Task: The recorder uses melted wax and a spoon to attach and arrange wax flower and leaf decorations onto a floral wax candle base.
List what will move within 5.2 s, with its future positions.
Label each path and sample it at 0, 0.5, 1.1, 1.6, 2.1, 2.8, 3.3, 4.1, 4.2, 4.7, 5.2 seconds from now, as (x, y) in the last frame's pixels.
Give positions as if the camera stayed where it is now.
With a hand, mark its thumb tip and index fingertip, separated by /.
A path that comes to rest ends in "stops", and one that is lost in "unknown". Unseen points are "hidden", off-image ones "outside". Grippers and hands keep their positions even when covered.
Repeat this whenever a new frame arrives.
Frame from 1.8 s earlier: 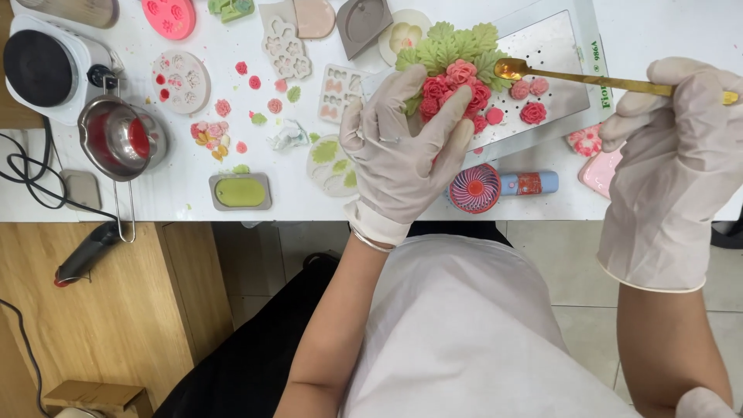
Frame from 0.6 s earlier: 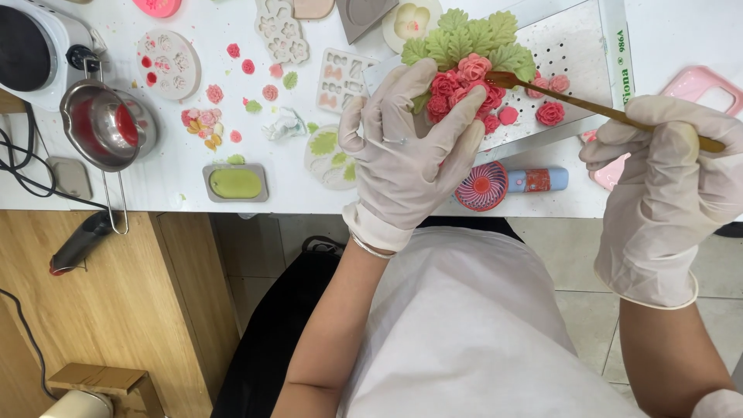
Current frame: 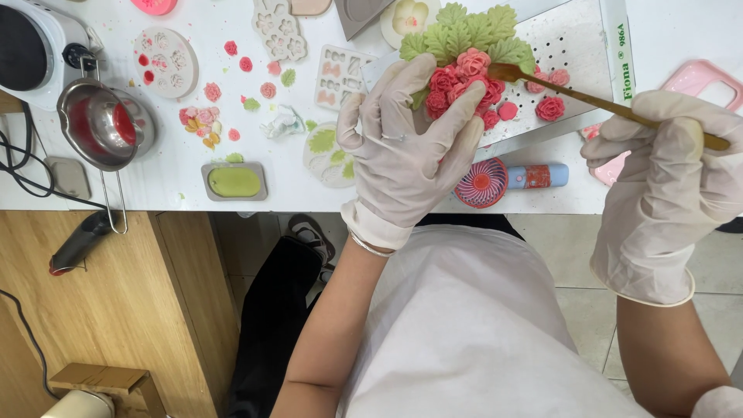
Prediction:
long gold spoon: (606, 106) (596, 109) (607, 111) (705, 130) outside outside outside (699, 222) (718, 210) outside outside
left hand: (476, 118)/(481, 83) (476, 118)/(481, 85) (475, 119)/(479, 82) (477, 118)/(480, 81) (451, 155)/(389, 101) (479, 158)/(479, 139) (447, 135)/(433, 122) (465, 37)/(463, 28) (469, 36)/(471, 26) (459, 28)/(458, 15) (461, 16)/outside
right hand: (676, 138)/(646, 134) (661, 139)/(632, 134) (677, 146)/(644, 136) unknown

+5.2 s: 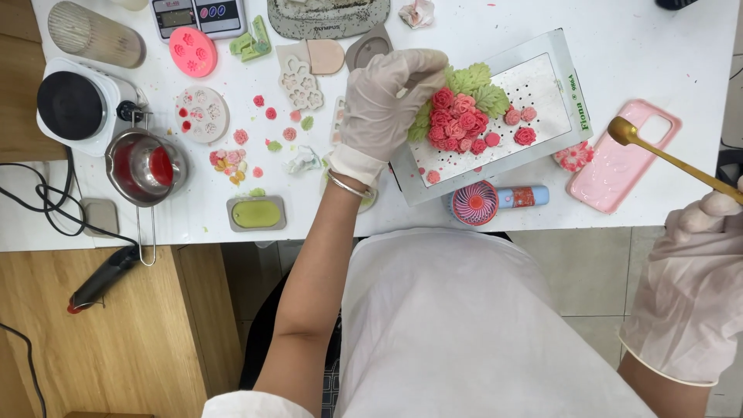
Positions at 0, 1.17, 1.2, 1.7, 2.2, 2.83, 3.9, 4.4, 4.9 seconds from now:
long gold spoon: (685, 166) (283, 112) (246, 123) (122, 149) (146, 144) (235, 135) (575, 195) (580, 203) (584, 207)
steel melting pot with wire handle: (145, 166) (71, 188) (78, 187) (140, 166) (130, 169) (126, 164) stops
left hand: (442, 78)/(438, 61) (98, 212)/(67, 206) (90, 219)/(56, 214) (134, 221)/(130, 223) (130, 221)/(127, 223) (140, 217)/(112, 209) (434, 97)/(428, 77) (438, 92)/(432, 77) (443, 97)/(434, 79)
right hand: outside/(718, 223) (326, 102)/(319, 116) (276, 106)/(275, 122) (117, 132)/(124, 140) (142, 115)/(147, 128) (256, 107)/(254, 120) (654, 218)/(625, 214) unknown

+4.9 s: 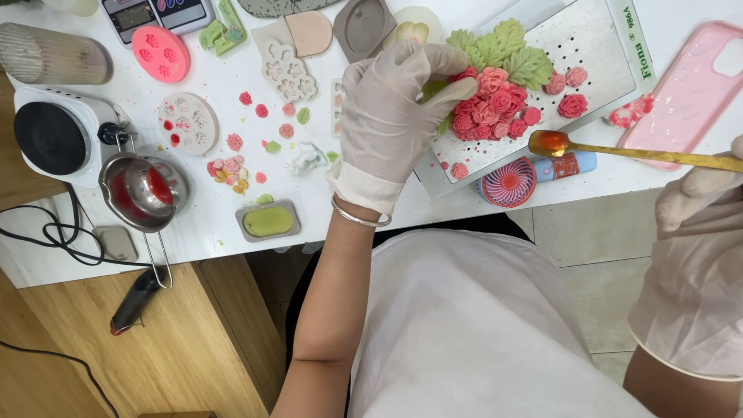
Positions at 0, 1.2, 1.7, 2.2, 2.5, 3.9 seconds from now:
left hand: (473, 87)/(460, 65) (458, 91)/(452, 69) (462, 84)/(461, 62) (463, 80)/(453, 63) (461, 77)/(448, 65) (448, 81)/(442, 63)

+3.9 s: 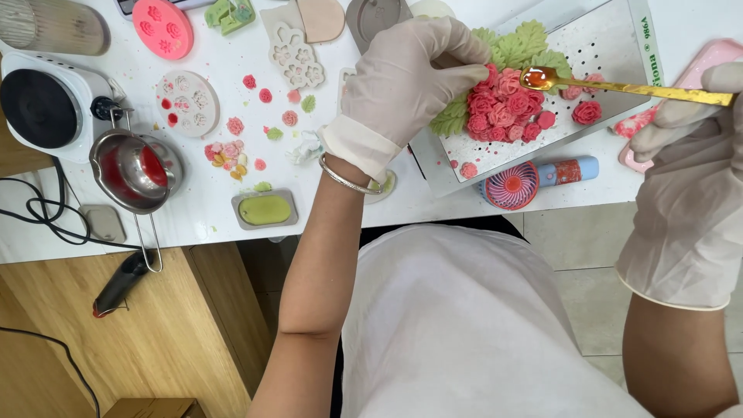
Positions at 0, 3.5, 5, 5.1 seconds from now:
small red wax rose: (489, 72) hidden (479, 99) (479, 99)
left hand: (480, 74)/(475, 55) (306, 172)/(293, 156) (451, 123)/(396, 47) (464, 112)/(418, 38)

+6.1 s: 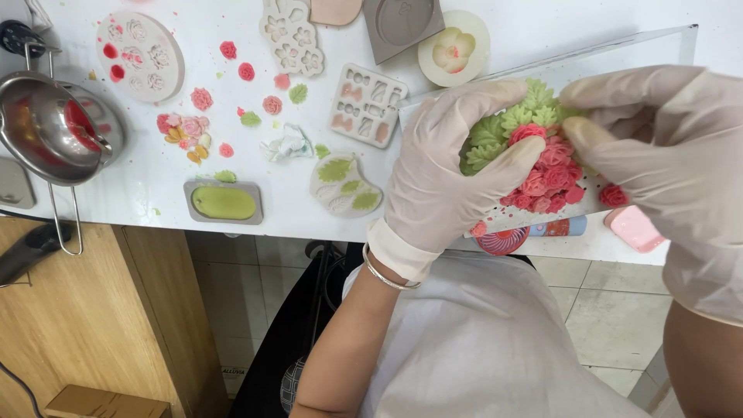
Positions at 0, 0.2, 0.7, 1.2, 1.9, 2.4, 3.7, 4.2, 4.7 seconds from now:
left hand: (535, 149)/(512, 107) (536, 149)/(513, 107) (539, 152)/(515, 111) (540, 152)/(519, 114) (540, 152)/(519, 115) (539, 154)/(515, 117) (546, 160)/(518, 106) (362, 212)/(318, 156) (290, 264)/(283, 247)
right hand: (568, 126)/(570, 101) (561, 131)/(567, 104) (559, 134)/(570, 109) (561, 133)/(575, 112) (584, 135)/(595, 107) (559, 145)/(576, 103) (570, 151)/(571, 138) (734, 263)/outside (531, 307)/(533, 310)

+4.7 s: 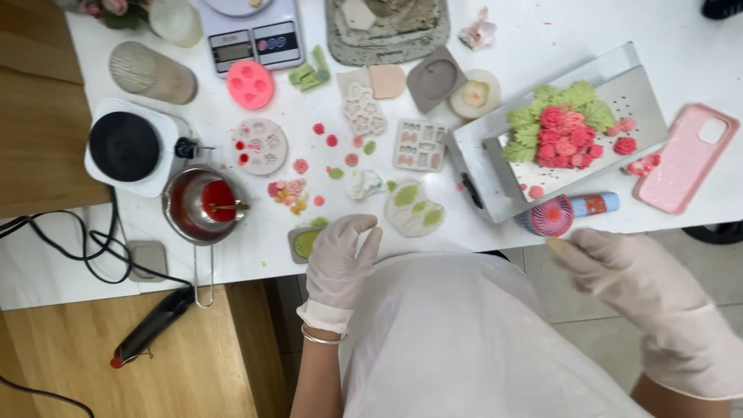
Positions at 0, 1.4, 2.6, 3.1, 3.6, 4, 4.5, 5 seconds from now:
left hand: (377, 234)/(370, 222) (485, 167)/(474, 100) (343, 303)/(337, 297) (252, 298)/(239, 293) (351, 260)/(346, 251) (498, 183)/(487, 154) (556, 141)/(505, 91) (557, 154)/(504, 105)
right hand: (568, 243)/(571, 251) (590, 120)/(581, 89) (374, 209)/(369, 197) (352, 243)/(353, 223) (532, 251)/(540, 243) (653, 118)/(657, 129) (617, 6)/(622, 11) (610, 70)/(605, 54)

